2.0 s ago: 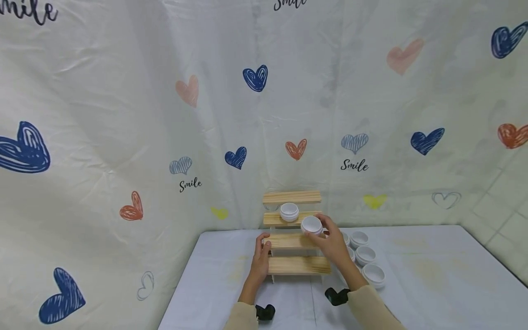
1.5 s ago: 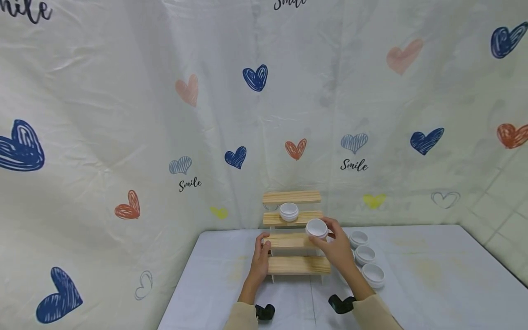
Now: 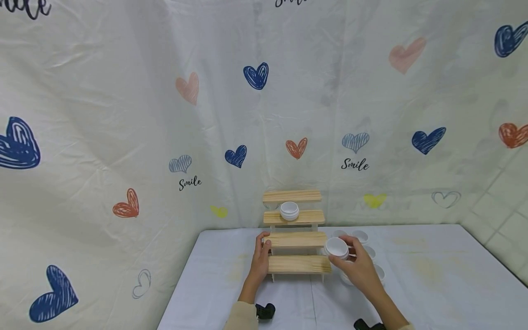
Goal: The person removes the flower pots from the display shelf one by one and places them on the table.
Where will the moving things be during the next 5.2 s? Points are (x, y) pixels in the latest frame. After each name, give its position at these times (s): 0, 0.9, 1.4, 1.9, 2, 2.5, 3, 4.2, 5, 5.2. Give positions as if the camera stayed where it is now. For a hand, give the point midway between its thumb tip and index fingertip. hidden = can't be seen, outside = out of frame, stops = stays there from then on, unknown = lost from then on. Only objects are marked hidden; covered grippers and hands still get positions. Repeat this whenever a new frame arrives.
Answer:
small white flower pot: (337, 248) (348, 267) (353, 278) (356, 287) (357, 288) (356, 292) (357, 294) stops
right hand: (341, 247) (352, 266) (357, 277) (361, 287) (361, 288) (361, 293) (362, 294) (364, 294) (342, 253) (331, 242)

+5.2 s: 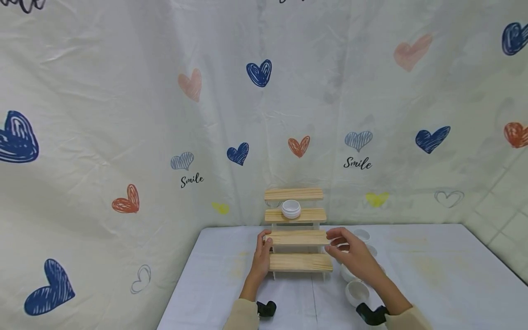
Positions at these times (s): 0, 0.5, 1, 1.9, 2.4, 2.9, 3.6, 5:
small white flower pot: (291, 209) (291, 209) (291, 209) (290, 209) (290, 209) (292, 211) (292, 212) (303, 216)
right hand: (333, 241) (313, 223) (307, 212) (298, 208) (297, 209) (298, 210) (298, 211) (309, 216)

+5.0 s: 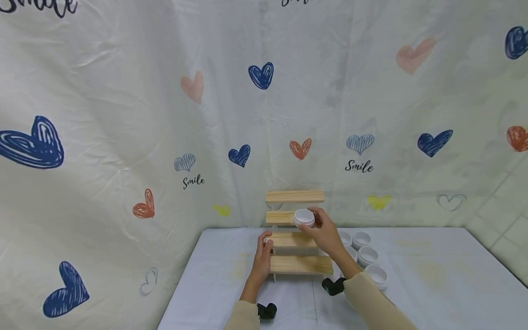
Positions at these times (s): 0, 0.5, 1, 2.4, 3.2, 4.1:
small white flower pot: (304, 218) (317, 224) (336, 236) (380, 272) (385, 286) (387, 296)
right hand: (310, 217) (323, 221) (341, 233) (386, 269) (390, 285) (392, 294)

